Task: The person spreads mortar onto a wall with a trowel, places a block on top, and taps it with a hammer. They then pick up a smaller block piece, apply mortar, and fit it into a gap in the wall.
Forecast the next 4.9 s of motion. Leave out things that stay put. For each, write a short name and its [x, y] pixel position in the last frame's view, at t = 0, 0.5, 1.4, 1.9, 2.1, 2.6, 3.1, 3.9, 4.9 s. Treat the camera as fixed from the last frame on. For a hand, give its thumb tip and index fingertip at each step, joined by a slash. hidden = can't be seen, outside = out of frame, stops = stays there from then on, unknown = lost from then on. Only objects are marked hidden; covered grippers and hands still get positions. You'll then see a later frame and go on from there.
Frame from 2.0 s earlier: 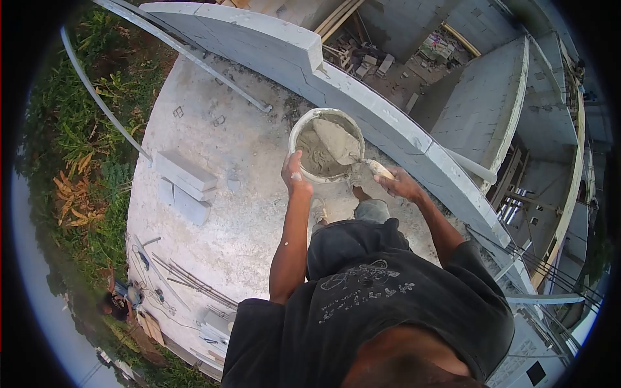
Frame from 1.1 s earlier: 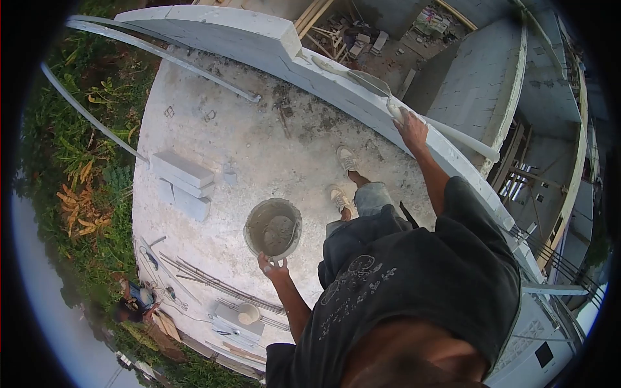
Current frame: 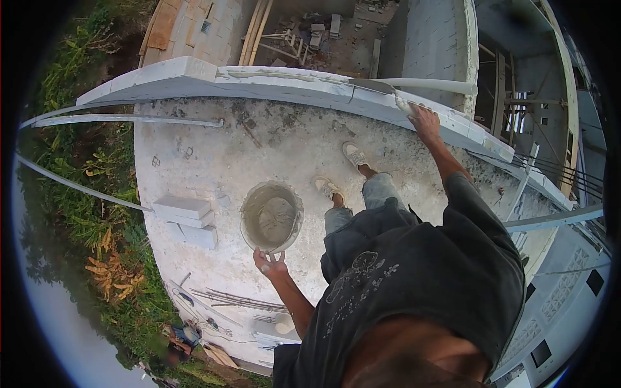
mortar bucket: [272, 216] [274, 198] [294, 164] [288, 181] [280, 205] [279, 224] [285, 210] [270, 232] [340, 171]
pointed trowel: [380, 89] [303, 166] [344, 156] [379, 88] [368, 85] [324, 74] [412, 101] [295, 198] [412, 104]
left hand: [256, 248]/[258, 246] [253, 216]/[256, 217] [262, 184]/[266, 179] [268, 208]/[270, 212] [262, 235]/[266, 242] [264, 258]/[267, 258] [263, 240]/[266, 239] [259, 244]/[265, 247] [310, 190]/[309, 195]
right hand: [409, 116]/[411, 103] [344, 180]/[332, 160] [384, 182]/[381, 166] [407, 114]/[405, 98] [397, 112]/[394, 96] [358, 98]/[351, 82] [435, 132]/[434, 117] [312, 207]/[310, 190] [436, 134]/[435, 118]

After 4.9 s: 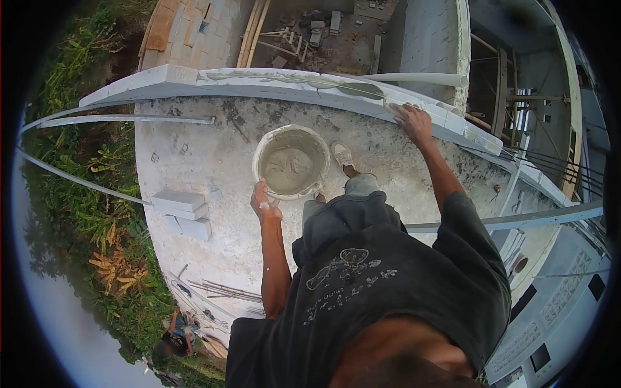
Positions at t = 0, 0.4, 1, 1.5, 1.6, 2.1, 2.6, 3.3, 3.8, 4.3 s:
mortar bucket: [291, 162] [272, 166] [207, 187] [155, 206] [155, 207] [156, 206] [158, 206] [166, 180] [166, 216] [161, 194]
pointed trowel: [369, 93] [360, 88] [238, 163] [172, 206] [153, 202] [168, 188] [191, 198] [187, 119] [182, 87] [188, 89]
left hand: [261, 180]/[263, 185] [245, 190]/[247, 191] [187, 209]/[191, 202] [148, 231]/[137, 221] [150, 233]/[140, 222] [145, 225]/[148, 217] [147, 223]/[148, 212] [150, 207]/[156, 207] [147, 232]/[152, 235] [145, 215]/[147, 220]
right hand: [397, 122]/[395, 107] [389, 117]/[384, 102] [278, 175]/[270, 158] [192, 207]/[179, 202] [174, 203]/[161, 198] [186, 196]/[180, 189] [212, 212]/[215, 192] [189, 148]/[197, 143] [167, 115]/[175, 106] [172, 114]/[184, 106]

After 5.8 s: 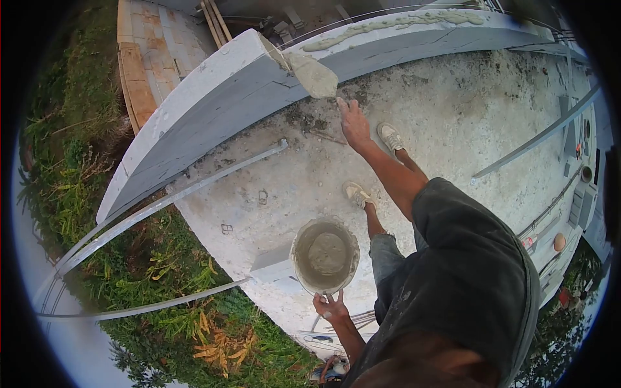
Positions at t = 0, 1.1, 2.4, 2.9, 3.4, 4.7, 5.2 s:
mortar bucket: [325, 256] [331, 248] [340, 237] [326, 242] [318, 286] [416, 221] [416, 221]
pointed trowel: [318, 80] [326, 67] [359, 96] [338, 157] [321, 288] [401, 224] [401, 224]
left hand: [315, 295]/[320, 297] [323, 287]/[325, 284] [332, 275]/[329, 268] [325, 280]/[322, 273] [322, 294]/[323, 284] [393, 309]/[396, 304] [387, 278]/[389, 275]
right hand: [343, 119]/[340, 98] [379, 92]/[361, 75] [379, 133]/[379, 113] [362, 203]/[361, 179] [356, 280]/[332, 282] [309, 276]/[292, 271] [320, 261]/[303, 253]

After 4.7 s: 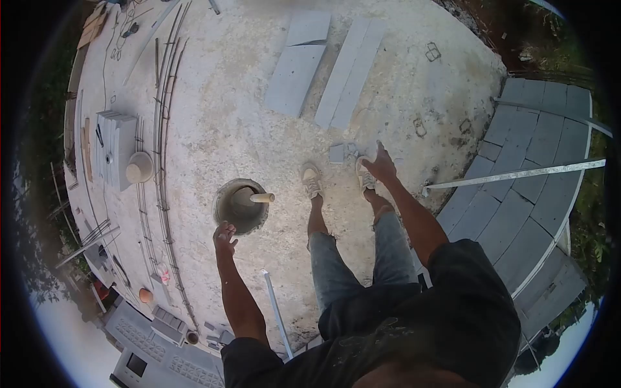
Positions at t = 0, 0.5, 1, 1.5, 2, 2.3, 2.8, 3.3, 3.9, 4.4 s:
long gray concrete block: [360, 74] [360, 74] [366, 87] [375, 87] [378, 93] [402, 92] [430, 89] [444, 75] [443, 65] [441, 67]
left hand: [223, 220]/[226, 222] [245, 188]/[246, 191] [249, 221]/[241, 226] [264, 229]/[255, 233] [271, 229]/[259, 227] [366, 135]/[345, 114] [454, 75]/[435, 62] [392, 74]/[374, 82] [364, 121]/[348, 116] [357, 114]/[344, 114]
right hand: [361, 161]/[380, 140] [329, 132]/[353, 120] [341, 121]/[359, 110] [354, 122]/[375, 120] [385, 121]/[390, 126] [439, 90]/[424, 95] [463, 98]/[462, 107] [458, 87]/[477, 82] [451, 72]/[474, 68] [451, 78]/[473, 76]

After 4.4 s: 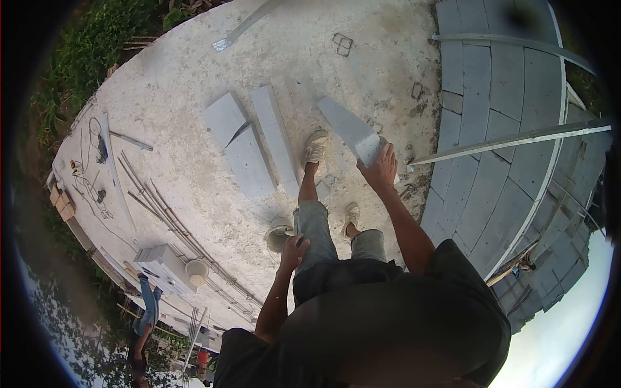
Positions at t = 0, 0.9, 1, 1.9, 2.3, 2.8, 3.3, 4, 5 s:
long gray concrete block: [350, 131] [380, 150] [377, 150] [409, 262] [383, 324] [393, 335] [424, 327] [467, 331] [463, 295]
left hand: [308, 242]/[302, 234] [279, 225]/[266, 218] [278, 225]/[265, 218] [382, 234]/[415, 226] [403, 312]/[413, 305] [422, 339]/[421, 339] [452, 333]/[448, 337] [479, 332]/[483, 333] [475, 299]/[482, 298]
right hand: [361, 162]/[383, 138] [386, 189]/[398, 160] [386, 187]/[393, 158] [406, 309]/[426, 288] [373, 366]/[392, 357] [362, 367]/[376, 364] [396, 358]/[408, 356] [442, 353]/[456, 349] [453, 317]/[465, 311]

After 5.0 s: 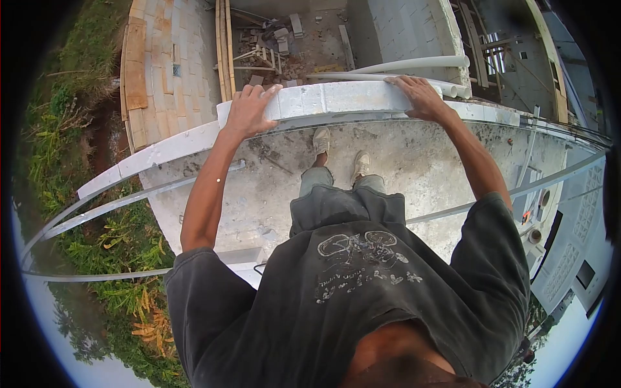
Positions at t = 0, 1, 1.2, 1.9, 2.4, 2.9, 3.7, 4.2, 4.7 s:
long gray concrete block: [335, 100] [326, 109] [324, 108] [323, 106] [347, 107] [346, 110] [326, 100] stops
left hand: [273, 122]/[278, 85] [273, 132]/[276, 98] [270, 135]/[273, 103] [236, 153]/[231, 121] [233, 144]/[231, 114] [234, 143]/[230, 114] [317, 215]/[326, 210] [329, 252]/[328, 250] [330, 263]/[323, 269]
right hand: [410, 112]/[388, 78] [402, 122]/[381, 88] [399, 122]/[377, 89] [408, 115]/[390, 78] [432, 121]/[427, 91] [434, 118]/[428, 94] [402, 214]/[403, 217] [350, 184]/[352, 180] [302, 200]/[303, 192]

